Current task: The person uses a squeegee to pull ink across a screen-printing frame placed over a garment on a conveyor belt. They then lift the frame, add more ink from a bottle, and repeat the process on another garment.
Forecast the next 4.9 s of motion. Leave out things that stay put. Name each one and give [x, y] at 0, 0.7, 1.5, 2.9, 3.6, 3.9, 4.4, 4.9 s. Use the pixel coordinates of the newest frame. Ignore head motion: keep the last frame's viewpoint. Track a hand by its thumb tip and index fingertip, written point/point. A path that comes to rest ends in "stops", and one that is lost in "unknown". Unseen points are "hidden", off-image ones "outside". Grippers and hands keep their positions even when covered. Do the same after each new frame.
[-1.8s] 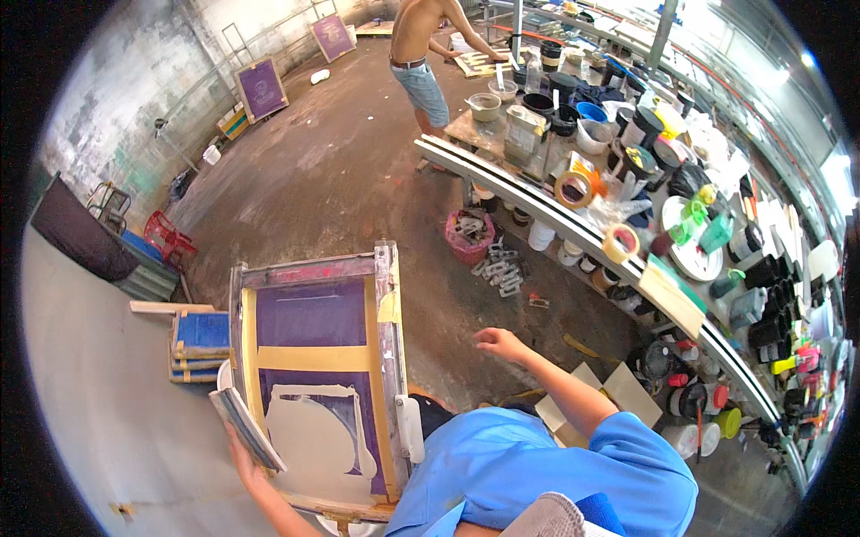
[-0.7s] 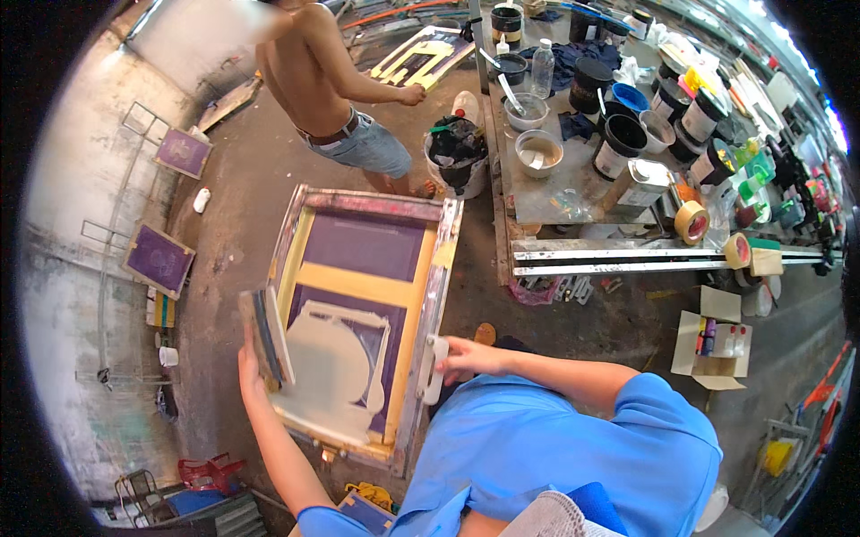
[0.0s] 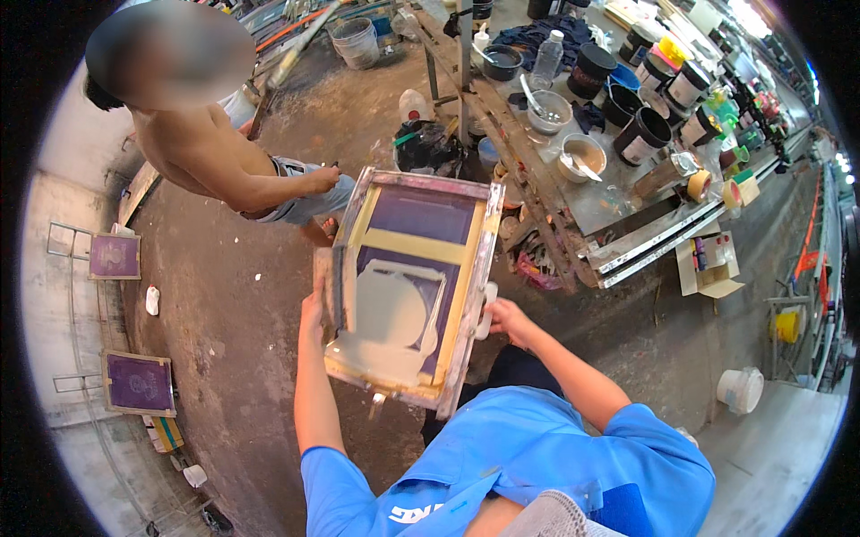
purple mesh screen-printing frame: [407, 285] [438, 226] [439, 215] stops
wooden-handled squeegee: [335, 289] [370, 234] [371, 236] [425, 272] [439, 243] [409, 238] [380, 236] [374, 225]
clear plastic bottle with white cap: [547, 60] [547, 60] [553, 69] [521, 357] [505, 296] [477, 293] [498, 280] [499, 283]
left hand: [321, 276]/[334, 291] [354, 223]/[363, 239] [352, 229]/[362, 237] [408, 283]/[425, 270] [434, 259]/[430, 252] [408, 254]/[401, 247] [376, 253]/[371, 244] [372, 248]/[367, 239]
right hand: [487, 305]/[479, 305] [513, 248]/[505, 251] [543, 68]/[586, 66] [512, 366]/[553, 344] [498, 317]/[519, 280] [482, 310]/[485, 278] [469, 285]/[468, 278] [470, 291]/[469, 285]

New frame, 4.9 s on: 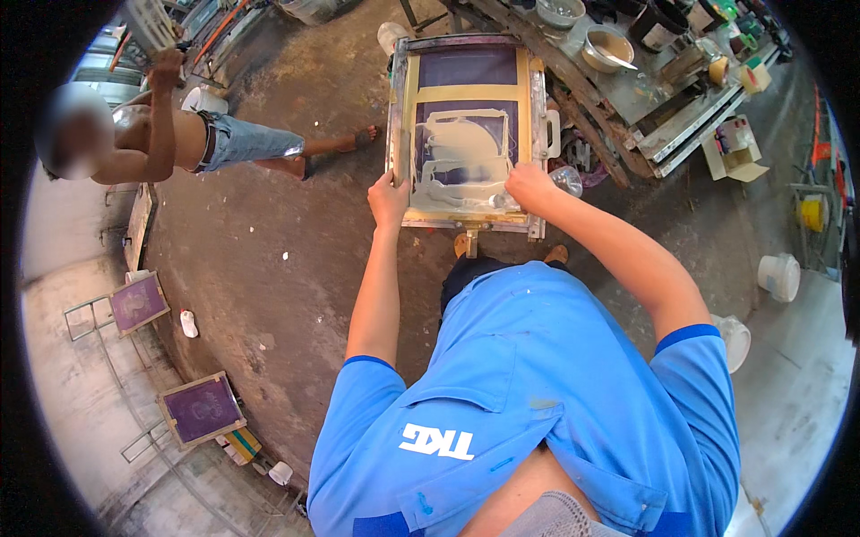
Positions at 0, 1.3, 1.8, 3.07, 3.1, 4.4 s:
wooden-handled squeegee: [402, 156] [428, 159] [428, 158] [477, 180] [479, 186] [478, 195]
clear plastic bottle with white cap: [554, 184] [545, 169] [560, 180] [604, 218] [604, 219] [614, 220]
left hand: [407, 180]/[398, 172] [435, 177]/[426, 177] [437, 178]/[427, 173] [463, 210]/[470, 187] [464, 216]/[473, 192] [456, 209]/[471, 192]
right hand: [523, 199]/[520, 193] [512, 183]/[511, 182] [528, 199]/[524, 184] [594, 224]/[613, 202] [592, 225]/[612, 202] [600, 231]/[623, 205]

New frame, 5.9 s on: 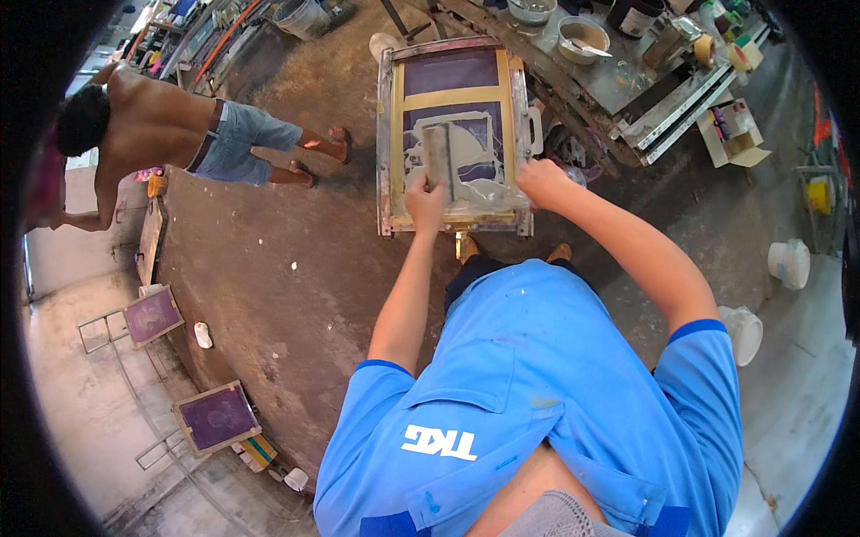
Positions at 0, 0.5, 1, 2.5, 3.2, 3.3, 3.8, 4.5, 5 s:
wooden-handled squeegee: [438, 162] [392, 173] [479, 166] [427, 169] [436, 184] [452, 192] [424, 169] [406, 168] [466, 196]
clear plastic bottle with white cap: [562, 181] [530, 167] [576, 152] [593, 2] stops
left hand: [441, 182]/[432, 174] [400, 192]/[391, 183] [483, 181]/[475, 180] [424, 188]/[413, 179] [433, 208]/[431, 187] [444, 211]/[448, 191] [427, 188]/[417, 177] [415, 189]/[402, 180] [453, 217]/[460, 195]
right hand: [535, 204]/[531, 187] [501, 186]/[497, 181] [569, 167]/[584, 137] [631, 31]/[640, 20] [603, 298]/[604, 294] [592, 303]/[592, 299] [585, 309]/[585, 305] [595, 250]/[594, 244] [613, 43]/[632, 34]

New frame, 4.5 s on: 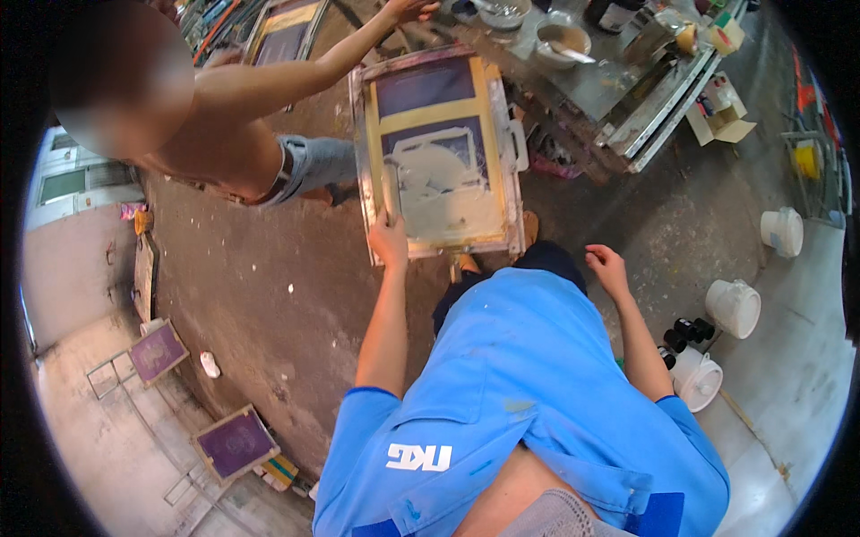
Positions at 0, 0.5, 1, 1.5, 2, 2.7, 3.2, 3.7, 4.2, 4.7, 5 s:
wooden-handled squeegee: [391, 193] [455, 218] [431, 216] [395, 204] [449, 179] [386, 199] [442, 182] [390, 198] [453, 188] [390, 203] [463, 181]
clear plastic bottle with white cap: outside outside outside [578, 137] [521, 216] [529, 193] [514, 197] [634, 69] [607, 25] stops
left hand: [403, 214]/[388, 206] [443, 240]/[448, 218] [428, 242]/[424, 222] [391, 231]/[386, 221] [452, 203]/[445, 192] [385, 217]/[375, 205] [445, 198]/[438, 191] [401, 213]/[394, 208] [456, 207]/[452, 205] [404, 222]/[390, 215] [465, 202]/[457, 195]
right hand: [587, 255]/[586, 248] [594, 44]/[612, 31] outside [574, 148]/[591, 112] [524, 239]/[536, 202] [500, 220]/[494, 198] [514, 215]/[519, 178] [622, 76]/[646, 63] [593, 24]/[620, 21] [632, 70]/[646, 62] [558, 210]/[561, 197]

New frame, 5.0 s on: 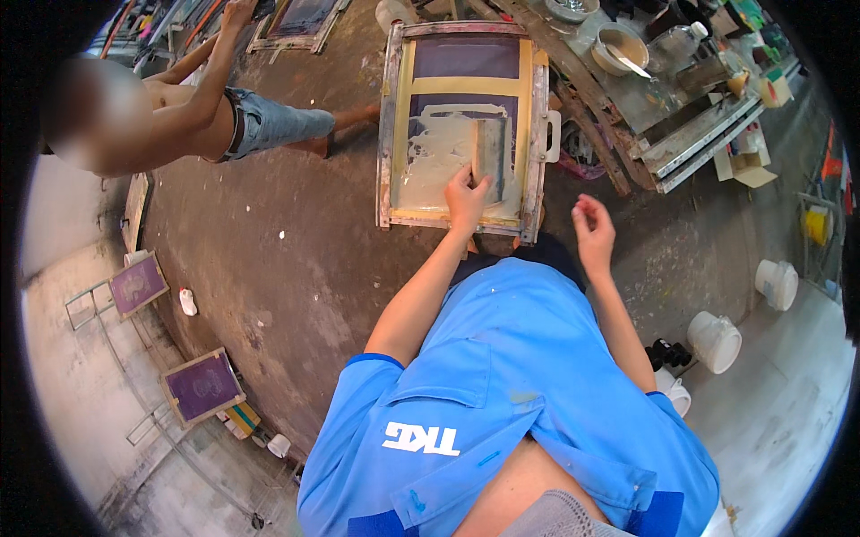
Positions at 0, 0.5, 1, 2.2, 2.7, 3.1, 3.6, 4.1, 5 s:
purple mesh screen-printing frame: [462, 126] [464, 125] [465, 118] [266, 299] [219, 310] [180, 243] [168, 140] [194, 24] hidden
wooden-handled squeegee: [488, 158] [391, 141] [404, 154] [278, 353] [241, 357] [191, 295] [158, 187] [166, 51] hidden
left hand: [486, 180]/[478, 171] [395, 165]/[388, 158] [397, 154]/[385, 154] [267, 369]/[272, 358] [233, 371]/[240, 364] [185, 307]/[194, 300] [150, 196]/[159, 193] [156, 52]/[167, 50] unknown
right hand: [578, 209]/[583, 197] [555, 150]/[576, 140] [540, 130]/[565, 114] [266, 273]/[270, 247] [213, 285]/[211, 266] [185, 210]/[189, 197] [192, 111]/[197, 106] [222, 13]/[229, 9] unknown

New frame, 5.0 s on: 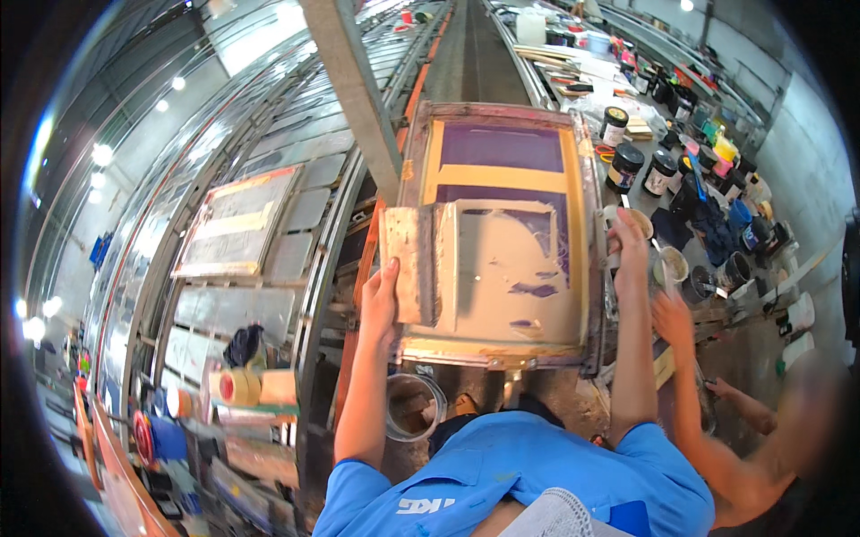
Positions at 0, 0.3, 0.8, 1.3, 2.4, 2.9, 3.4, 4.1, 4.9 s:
purple mesh screen-printing frame: [494, 231] [529, 160] [487, 91] [456, 54] [455, 24] [463, 15] [455, 12] [463, 5] [465, 1]
wooden-handled squeegee: [417, 264] [463, 170] [440, 107] [420, 70] [429, 32] [443, 21] [437, 19] [447, 10] [450, 5]
left hand: [391, 260]/[409, 266] [442, 162]/[455, 175] [427, 100]/[433, 112] [411, 66]/[416, 75] [424, 29]/[426, 35] [439, 19]/[439, 24] [433, 17]/[434, 20] [444, 8]/[444, 11] [447, 3]/[447, 6]
right hand: [616, 219]/[614, 211] [625, 157]/[622, 155] [550, 90]/[550, 90] [500, 48]/[500, 50] [482, 21]/[482, 21] [484, 13]/[485, 14] [473, 9]/[473, 9] [476, 3]/[476, 4] outside/[477, 0]

